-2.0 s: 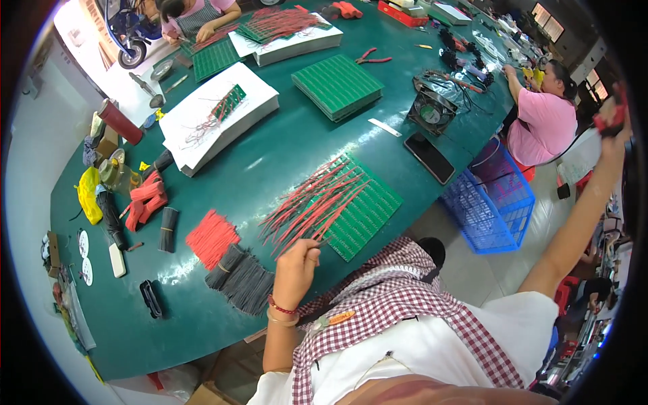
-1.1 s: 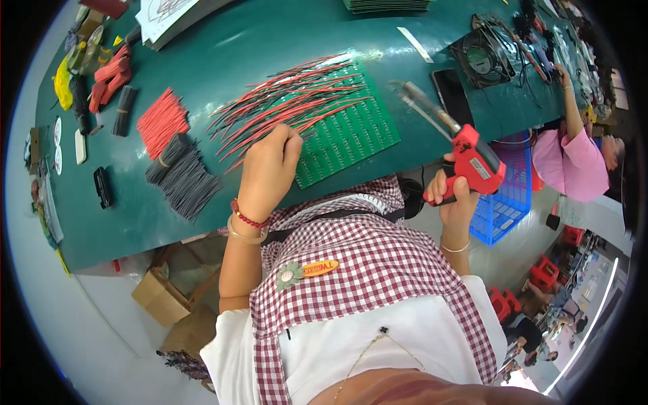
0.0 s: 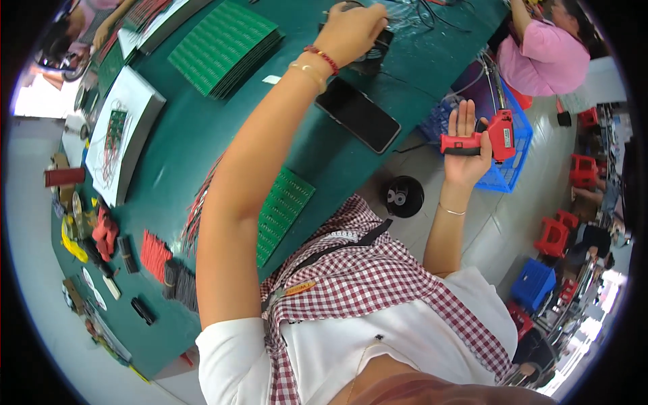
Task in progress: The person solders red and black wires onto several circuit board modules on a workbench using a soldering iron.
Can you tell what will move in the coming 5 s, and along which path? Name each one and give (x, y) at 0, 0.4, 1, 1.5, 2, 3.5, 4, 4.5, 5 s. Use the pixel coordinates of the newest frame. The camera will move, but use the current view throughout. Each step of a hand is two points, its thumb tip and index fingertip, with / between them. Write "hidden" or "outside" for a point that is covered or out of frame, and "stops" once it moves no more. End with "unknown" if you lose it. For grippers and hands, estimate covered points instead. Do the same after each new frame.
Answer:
red soldering gun: (496, 137) (519, 165) (516, 157) (515, 155) (520, 150) (345, 193) (343, 203) (345, 204) (351, 200)
black square fan: (369, 49) (366, 52) (357, 60) (349, 62) (334, 56) stops
small bunch of black wires: hidden hidden (388, 15) (381, 16) hidden (239, 205) stops
left hand: (383, 23)/(381, 20) (388, 22)/(386, 16) (379, 20)/(372, 17) (376, 18)/(365, 17) (207, 157)/(211, 164) (237, 212)/(232, 216) (244, 209)/(240, 215) stops
right hand: (486, 133)/(485, 121) (511, 158)/(511, 147) (507, 150)/(507, 140) (505, 149)/(504, 137) (511, 150)/(507, 134) (339, 223)/(328, 202) (335, 230)/(328, 211) (336, 232)/(332, 220) (339, 229)/(332, 206)

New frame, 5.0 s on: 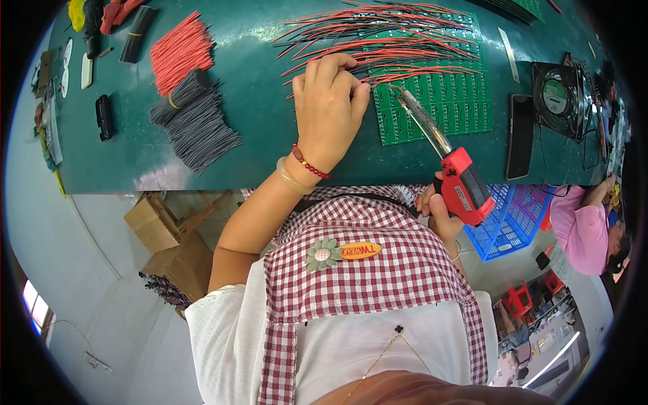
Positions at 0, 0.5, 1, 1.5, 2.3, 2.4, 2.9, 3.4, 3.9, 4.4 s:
small bunch of black wires: (371, 83) (364, 83) (381, 85) (381, 86) (379, 81) (388, 82) (396, 86) (397, 86) (394, 87) (329, 53)
left hand: (363, 86)/(354, 89) (357, 81)/(350, 79) (375, 90)/(367, 89) (370, 86)/(363, 89) (370, 83)/(365, 82) (379, 82)/(373, 80) (384, 84)/(378, 84) (385, 85)/(379, 85) (383, 85)/(374, 84) (325, 56)/(313, 55)
right hand: (430, 195)/(438, 169) (436, 196)/(443, 170) (430, 194)/(437, 170) (425, 194)/(423, 191) (432, 198)/(440, 172) (433, 196)/(442, 172) (430, 195)/(436, 176) (434, 196)/(437, 175) (436, 198)/(444, 173) (442, 197)/(448, 172)

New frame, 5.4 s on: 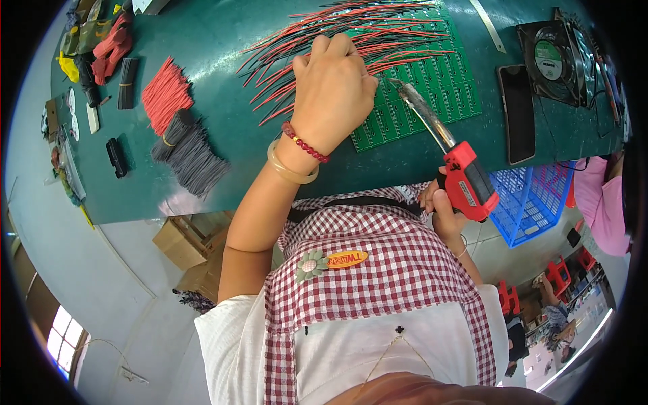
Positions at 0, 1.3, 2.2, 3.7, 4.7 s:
red soldering gun: (467, 179) (476, 183) (468, 179) (475, 179) (487, 178)
small bunch of black wires: (379, 80) (368, 74) (385, 78) (399, 76) (408, 73)
left hand: (367, 82)/(356, 79) (361, 76)/(352, 72) (374, 76)/(365, 78) (389, 72)/(382, 71) (398, 71)/(393, 68)
right hand: (435, 190)/(440, 164) (444, 192)/(450, 164) (437, 189)/(441, 165) (444, 187)/(448, 171) (456, 183)/(462, 161)

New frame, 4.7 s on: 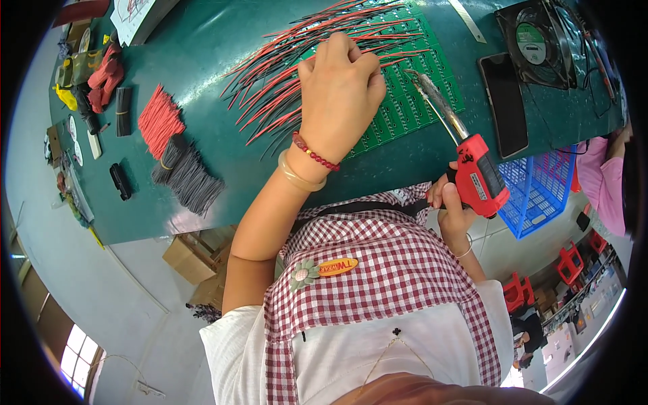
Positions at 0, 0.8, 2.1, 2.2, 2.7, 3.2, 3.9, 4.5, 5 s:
red soldering gun: (478, 174) (477, 175) (484, 171) (485, 168) (474, 162) (480, 156) (491, 159) (504, 171) (480, 162)
small bunch of black wires: hidden hidden hidden hidden hidden hidden (180, 163) (403, 68) (389, 65)
left hand: (374, 76)/(369, 74) (380, 74)/(375, 72) (371, 76)/(363, 68) (366, 78)/(357, 67) (203, 183)/(196, 178) (199, 175)/(194, 176) (178, 168)/(179, 170) (392, 75)/(385, 72) (379, 70)/(370, 70)
right hand: (446, 182)/(451, 159) (445, 183)/(450, 161) (455, 179)/(459, 154) (456, 179)/(460, 153) (448, 172)/(444, 175) (455, 166)/(450, 170) (462, 170)/(468, 148) (473, 177)/(480, 154) (452, 175)/(456, 151)

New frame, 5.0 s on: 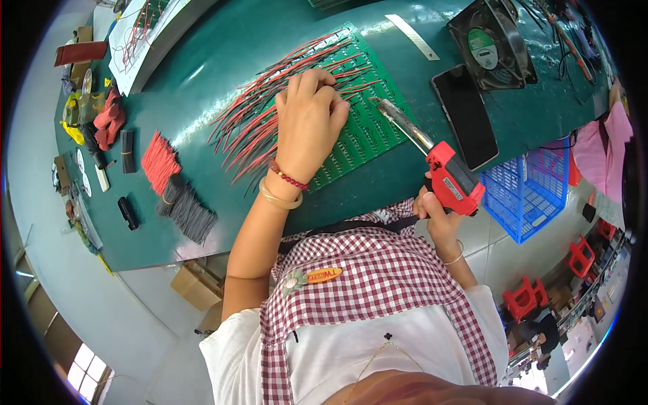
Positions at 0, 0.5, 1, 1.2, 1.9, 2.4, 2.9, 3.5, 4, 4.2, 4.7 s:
red soldering gun: (452, 177) (449, 175) (448, 180) (448, 180) (447, 180) (459, 180) (459, 177) (456, 177) (457, 178) (463, 178) (469, 179)
small bunch of black wires: (350, 99) (352, 100) (355, 103) (355, 104) (354, 103) (354, 103) (369, 97) stops
left hand: (341, 106)/(334, 106) (343, 107)/(337, 107) (345, 107)/(339, 107) (344, 107)/(339, 106) (344, 106)/(339, 106) (345, 105)/(337, 106) (360, 98)/(354, 93) stops
right hand: (424, 193)/(427, 170) (423, 193)/(425, 174) (421, 195)/(421, 198) (422, 197)/(423, 186) (422, 196)/(425, 184) (430, 195)/(435, 171) (431, 191)/(435, 170) (429, 191)/(432, 174) (427, 192)/(431, 175) (433, 191)/(439, 170) (439, 190)/(443, 167)

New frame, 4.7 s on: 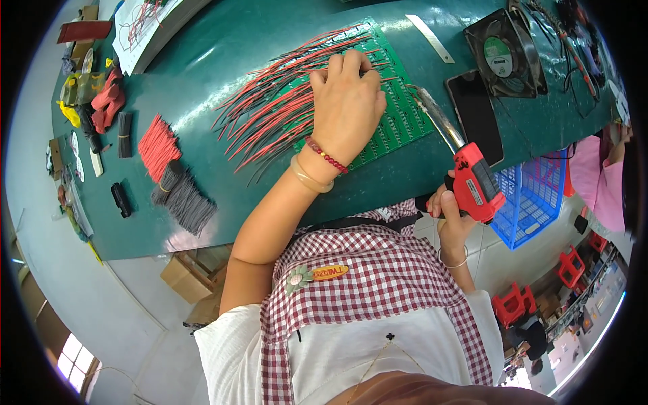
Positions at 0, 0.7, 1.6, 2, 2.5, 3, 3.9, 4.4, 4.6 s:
red soldering gun: (475, 181) (482, 174) (473, 176) (471, 173) (478, 176) (482, 179) (484, 177) (489, 180) (486, 183)
small bunch of red wires: hidden hidden hidden hidden hidden hidden (167, 134) (129, 147) (198, 150)
left hand: (376, 93)/(373, 87) (191, 198)/(188, 194) (388, 85)/(383, 84) (391, 87)/(387, 86) (392, 86)/(387, 87) (382, 94)/(376, 77) (168, 138)/(165, 133) (128, 142)/(134, 135) (189, 146)/(197, 140)

